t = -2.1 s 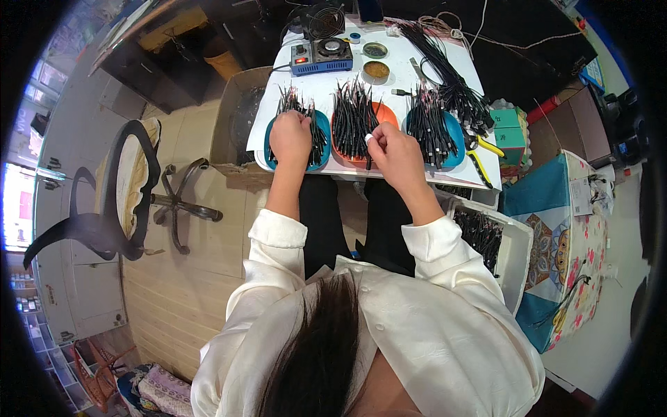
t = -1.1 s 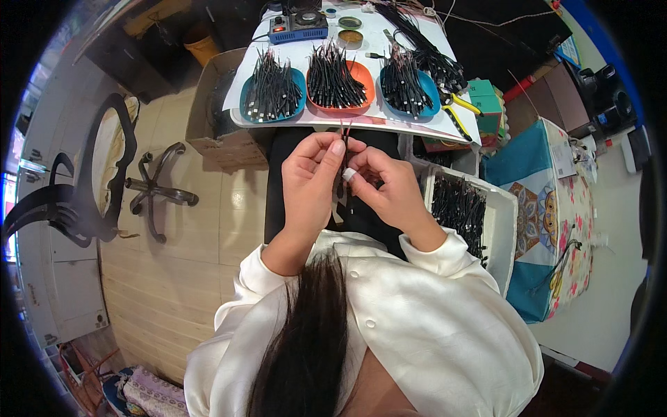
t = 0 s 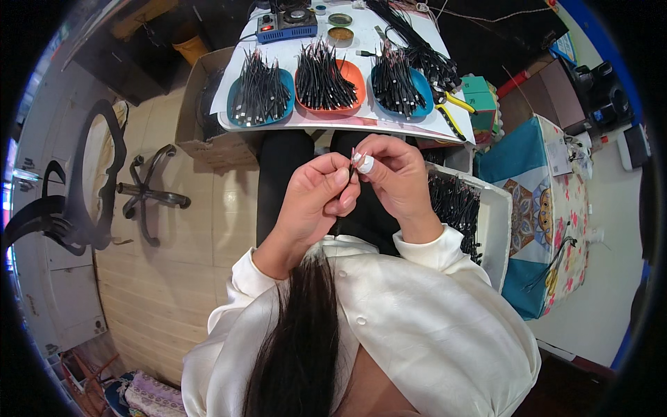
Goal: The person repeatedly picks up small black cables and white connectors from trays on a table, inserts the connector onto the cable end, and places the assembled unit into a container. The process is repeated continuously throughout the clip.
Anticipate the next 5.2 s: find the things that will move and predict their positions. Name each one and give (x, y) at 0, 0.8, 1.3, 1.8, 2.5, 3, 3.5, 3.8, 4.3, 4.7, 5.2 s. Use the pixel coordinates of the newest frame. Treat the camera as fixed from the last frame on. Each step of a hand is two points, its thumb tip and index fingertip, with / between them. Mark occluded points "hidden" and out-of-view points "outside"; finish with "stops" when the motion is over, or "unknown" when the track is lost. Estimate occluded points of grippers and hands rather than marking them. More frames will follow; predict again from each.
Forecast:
bundle of black cables: (350, 173) (355, 174) (344, 145) (332, 166) (343, 160) (347, 160) (346, 157) (349, 160) (354, 170) (358, 175) (348, 167)
left hand: (342, 170)/(351, 175) (350, 180)/(357, 169) (341, 150)/(348, 149) (332, 144)/(339, 140) (339, 156)/(347, 149) (346, 163)/(354, 163) (341, 161)/(352, 157) (345, 163)/(353, 159) (349, 173)/(359, 175) (356, 180)/(364, 180) (350, 167)/(359, 170)
right hand: (361, 165)/(357, 157) (367, 159)/(357, 153) (417, 81)/(421, 83) (419, 78)/(421, 75) (356, 171)/(353, 164) (360, 157)/(359, 150) (362, 156)/(355, 153) (361, 158)/(359, 151) (365, 163)/(361, 160) (371, 159)/(362, 161) (425, 46)/(436, 49)

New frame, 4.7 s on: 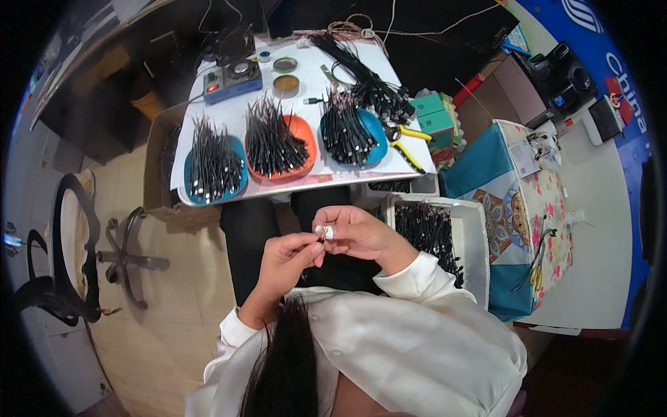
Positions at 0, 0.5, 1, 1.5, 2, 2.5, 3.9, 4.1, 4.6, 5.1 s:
bundle of black cables: (320, 240) (310, 230) (303, 234) (263, 232) (276, 254) (293, 229) (304, 235) (305, 235) (308, 238) (315, 246)
long black USB cable: hidden (378, 79) (377, 54) (292, 251) (301, 202) hidden hidden hidden hidden hidden
left hand: (319, 245)/(327, 242) (312, 230)/(321, 231) (304, 229)/(313, 232) (252, 209)/(265, 206) (274, 243)/(286, 242) (292, 235)/(299, 223) (303, 242)/(307, 233) (304, 242)/(308, 233) (308, 245)/(316, 238) (311, 250)/(324, 250)
right hand: (330, 224)/(322, 225) (374, 75)/(386, 75) (388, 23)/(387, 26) (301, 248)/(307, 240) (326, 210)/(317, 197) (312, 222)/(311, 216) (324, 227)/(326, 219) (320, 236)/(323, 228) (321, 233)/(318, 225) (326, 238)/(318, 232)

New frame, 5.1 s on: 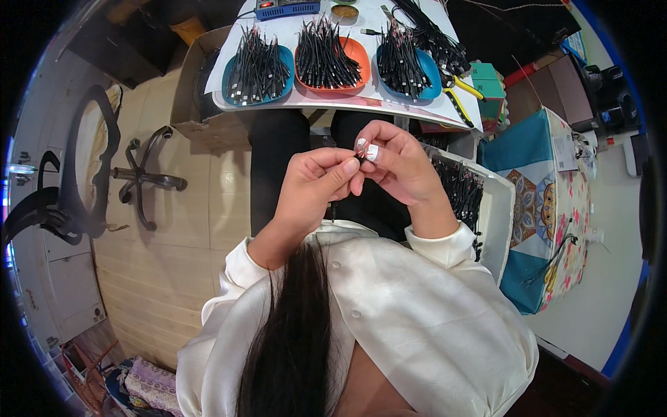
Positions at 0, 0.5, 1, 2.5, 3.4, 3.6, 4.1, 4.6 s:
bundle of black cables: (357, 158) (359, 164) (353, 169) (363, 185) (364, 188) (354, 185) (357, 195) (341, 201)
left hand: (352, 163)/(366, 167) (355, 168)/(368, 168) (358, 171)/(364, 170) (356, 193)/(357, 186) (356, 197)/(360, 186) (355, 192)/(357, 188) (354, 199)/(360, 200) (337, 194)/(346, 191)
right hand: (372, 150)/(364, 144) (365, 152)/(357, 143) (361, 156)/(372, 167) (377, 188)/(377, 183) (372, 188)/(368, 191) (382, 188)/(382, 175) (377, 195)/(375, 179) (394, 164)/(394, 147)

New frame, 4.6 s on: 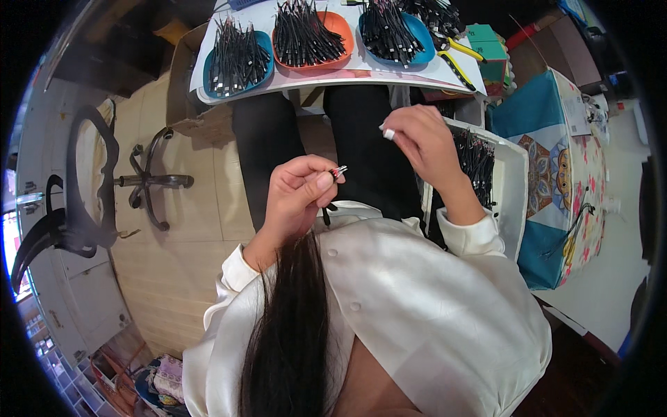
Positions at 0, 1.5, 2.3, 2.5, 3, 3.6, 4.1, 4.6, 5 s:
bundle of black cables: (331, 182) (348, 185) (350, 126) (342, 105) (339, 87) (336, 65) (259, 12) (250, 49) (254, 48)
left hand: (326, 176)/(337, 171) (345, 189)/(350, 183) (341, 126)/(354, 125) (334, 102)/(345, 102) (334, 92)/(339, 85) (330, 66)/(336, 61) outside outside outside
right hand: (388, 137)/(385, 119) (362, 186)/(360, 178) (362, 129)/(365, 115) (362, 102)/(363, 88) (354, 86)/(351, 78) (351, 67)/(350, 56) (333, 126)/(323, 122) (323, 138)/(316, 136) (323, 139)/(317, 136)

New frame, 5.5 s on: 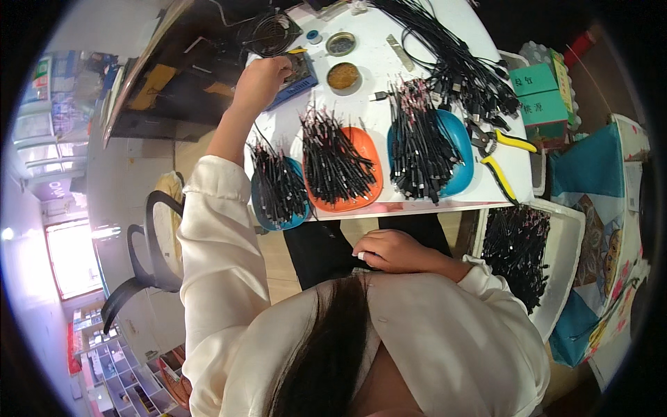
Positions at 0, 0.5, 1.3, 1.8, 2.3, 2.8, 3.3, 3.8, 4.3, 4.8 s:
bundle of black cables: (273, 151) (272, 166) (273, 165) (330, 211) (572, 382) (518, 248) hidden hidden hidden hidden
bundle of black cables: hidden hidden hidden hidden hidden hidden hidden hidden (248, 168) (328, 241)
left hand: (288, 71)/(287, 68) (271, 74)/(271, 71) (274, 72)/(271, 69) (326, 198)/(330, 188) (446, 288)/(466, 262) (355, 243)/(361, 232) (292, 157)/(284, 161) (294, 160)/(288, 165) (249, 168)/(255, 163) (301, 223)/(315, 219)
right hand: (364, 256)/(359, 252) (361, 256)/(360, 252) (364, 254)/(359, 249) (360, 262)/(357, 231) (556, 376)/(549, 365) (517, 242)/(524, 249) (363, 187)/(376, 182) (349, 148)/(360, 146) (354, 152)/(361, 155) (355, 257)/(354, 253)

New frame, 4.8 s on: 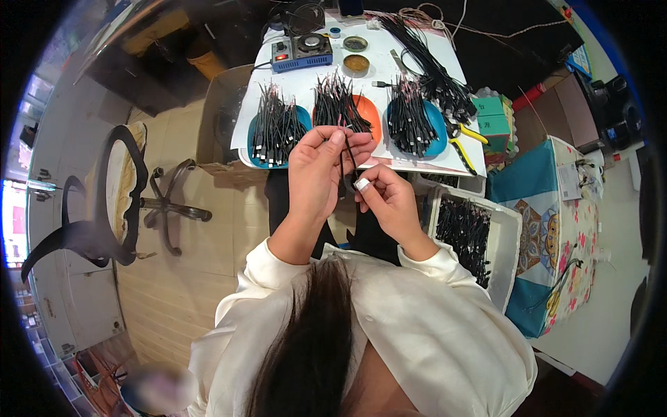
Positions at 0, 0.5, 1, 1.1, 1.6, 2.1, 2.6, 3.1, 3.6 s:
bundle of black cables: (345, 162) (369, 164) (366, 169) (366, 170) (372, 178) (360, 172) (349, 179) (370, 167) (369, 187)
left hand: (336, 131)/(347, 132) (363, 162)/(369, 161) (361, 169)/(371, 169) (361, 170)/(371, 174) (370, 185)/(376, 178) (361, 167)/(368, 165) (353, 162)/(362, 159) (367, 156)/(375, 146) (368, 182)/(374, 168)
right hand: (360, 187)/(359, 185) (384, 161)/(382, 151) (375, 163)/(372, 156) (375, 164)/(373, 156) (378, 169)/(379, 165) (426, 112)/(430, 111) (435, 112)/(439, 114) (373, 182)/(381, 177) (373, 202)/(380, 197)

